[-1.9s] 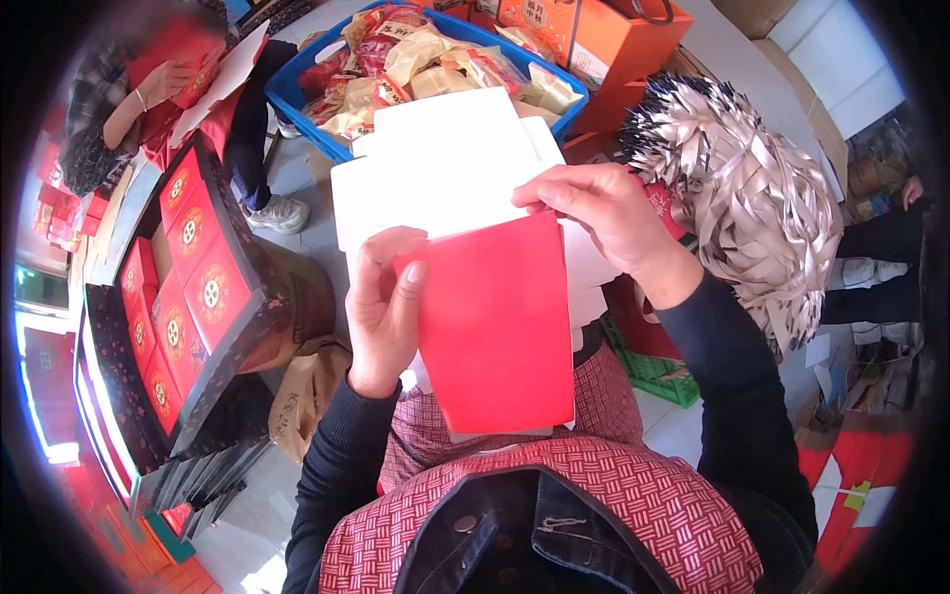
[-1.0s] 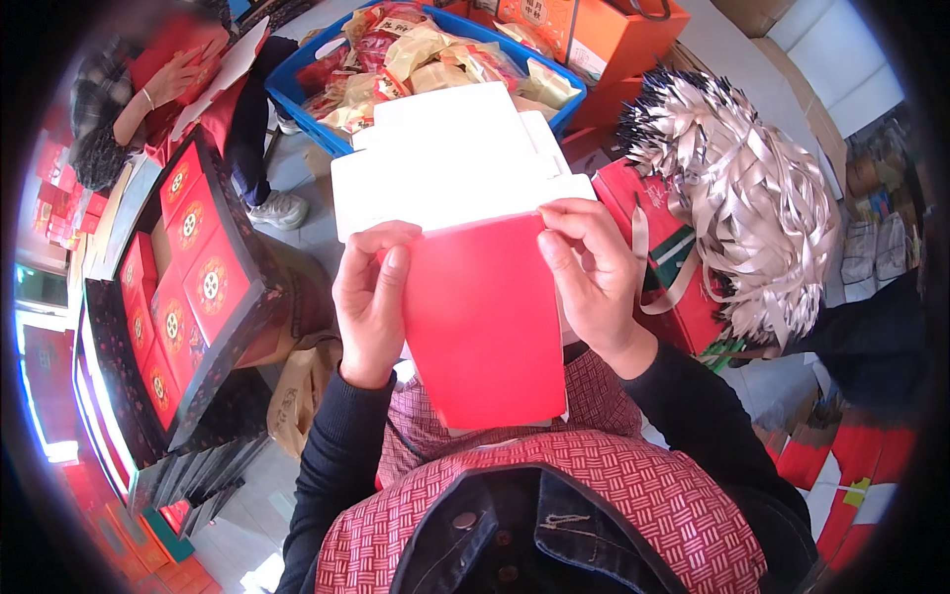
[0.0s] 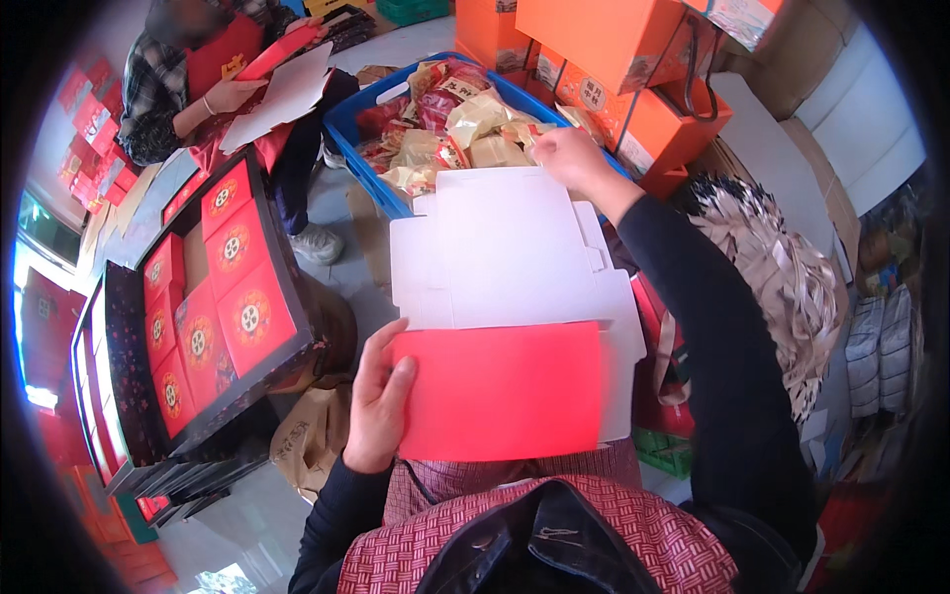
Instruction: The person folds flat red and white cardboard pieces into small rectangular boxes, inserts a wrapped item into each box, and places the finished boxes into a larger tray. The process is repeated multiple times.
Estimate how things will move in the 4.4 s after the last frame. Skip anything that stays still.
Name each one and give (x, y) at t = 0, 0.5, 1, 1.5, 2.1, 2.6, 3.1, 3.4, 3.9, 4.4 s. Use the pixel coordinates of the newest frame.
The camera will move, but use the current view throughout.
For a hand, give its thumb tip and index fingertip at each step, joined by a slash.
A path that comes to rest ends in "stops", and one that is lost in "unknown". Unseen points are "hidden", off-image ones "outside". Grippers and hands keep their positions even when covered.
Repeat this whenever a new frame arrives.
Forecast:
red cardboard box with round emblem: (502, 391) (459, 369) (445, 335) (454, 311) (522, 462) (515, 448) (506, 432) stops
pale yellow wrapped snack packet: hidden (562, 133) (598, 211) hidden hidden hidden hidden hidden hidden hidden
left hand: (411, 358)/(407, 323) (360, 364)/(361, 340) (353, 382)/(345, 354) (365, 381)/(352, 357) (458, 460)/(440, 407) (437, 408)/(460, 386) (444, 386)/(457, 368) (452, 394)/(466, 375) (457, 399)/(457, 375) (457, 404)/(447, 362)
right hand: (527, 155)/(539, 151) (563, 140)/(571, 127) (629, 224)/(661, 174) (645, 252)/(689, 191) (573, 459)/(598, 380) (572, 410)/(560, 354) (564, 378)/(557, 363) (528, 320)/(528, 340) (502, 381)/(466, 360) (500, 378)/(470, 364)

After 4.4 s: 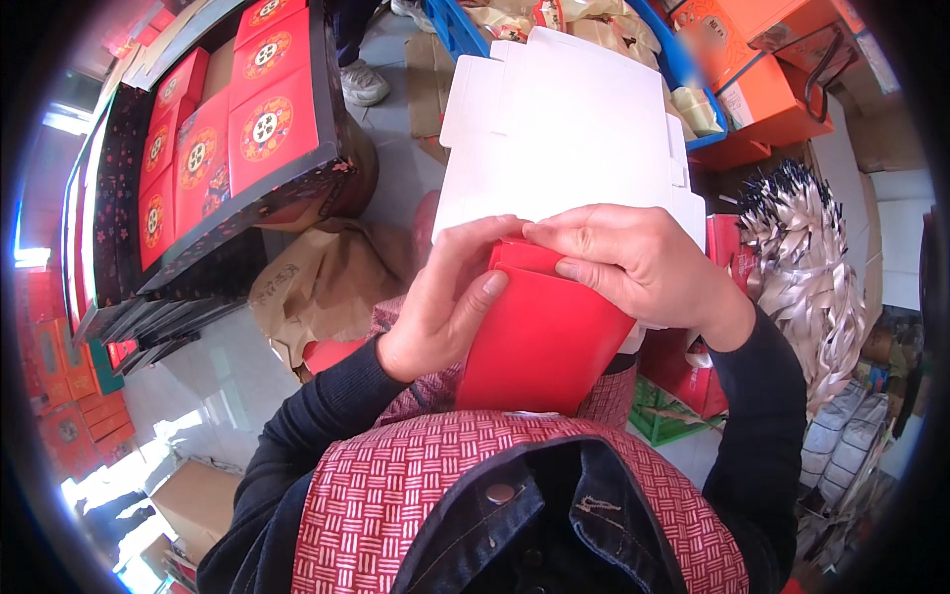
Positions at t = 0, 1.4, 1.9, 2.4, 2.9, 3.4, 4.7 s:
red cardboard box with round emblem: (540, 333) (557, 336) (551, 344) (530, 363) (409, 132) (285, 123) (301, 343)
left hand: (499, 279)/(504, 223) (490, 271)/(506, 258) (544, 301)/(535, 256) (498, 211)/(507, 197) (347, 186)/(369, 145) (290, 191)/(297, 157) (273, 392)/(281, 372)
right hand: (564, 263)/(534, 233) (639, 287)/(631, 264) (635, 299)/(622, 267) (609, 295)/(591, 268) (479, 188)/(472, 140) (367, 154)/(379, 114) (604, 324)/(616, 250)

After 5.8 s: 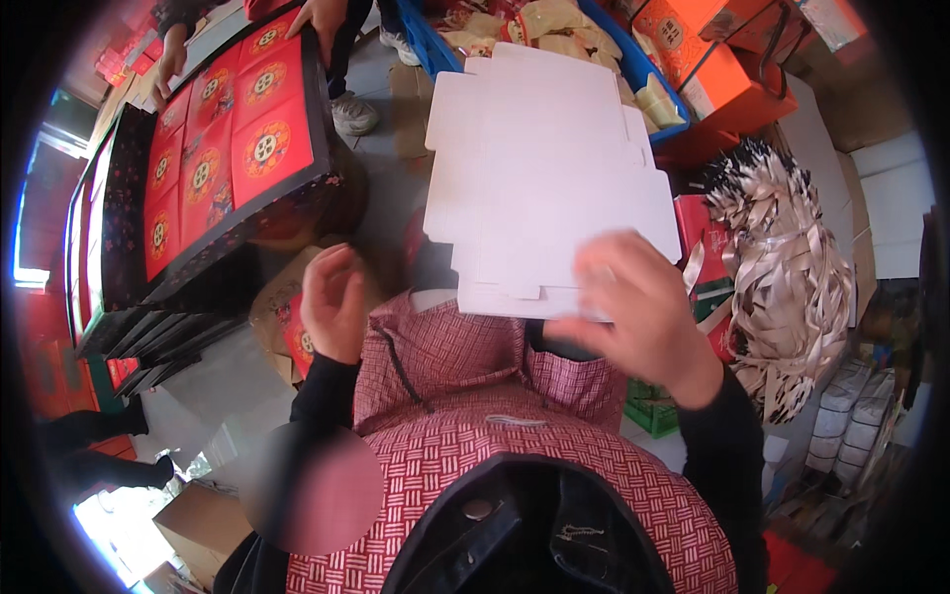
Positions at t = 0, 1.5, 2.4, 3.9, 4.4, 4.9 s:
red cardboard box with round emblem: (301, 342) (307, 330) (303, 331) (85, 194) (96, 261) hidden
left hand: (357, 277)/(344, 252) (304, 363)/(301, 357) (273, 343)/(280, 338) (67, 243)/(74, 231) (77, 308)/(91, 324) (437, 250)/(428, 221)
right hand: (571, 343)/(579, 291) (601, 278)/(591, 233) (613, 269)/(595, 228) (608, 281)/(595, 240) (626, 278)/(609, 236) (584, 296)/(579, 254)

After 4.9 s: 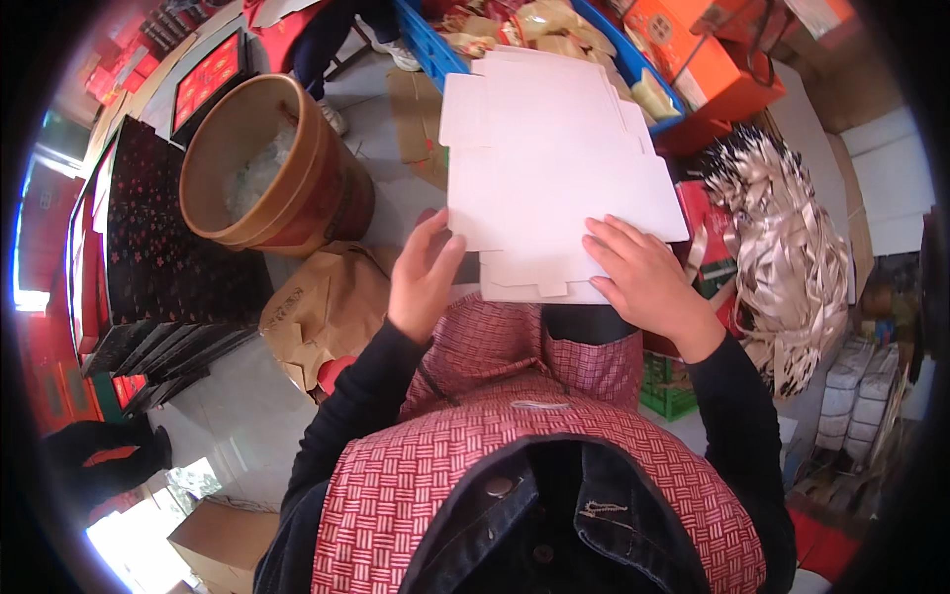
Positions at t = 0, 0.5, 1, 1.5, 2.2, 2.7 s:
flat white-sided cardboard box blank: (552, 171) (552, 171) (558, 159) (557, 161) (585, 191) (561, 191)
left hand: (458, 243)/(447, 218) (464, 227)/(446, 195) (438, 231)/(431, 197) (503, 246)/(506, 232) (522, 243)/(531, 231) (385, 203)/(356, 155)
right hand: (600, 281)/(593, 241) (634, 343)/(628, 307) (609, 257)/(613, 248) (603, 244)/(602, 222) (590, 347)/(606, 284) (709, 278)/(690, 237)

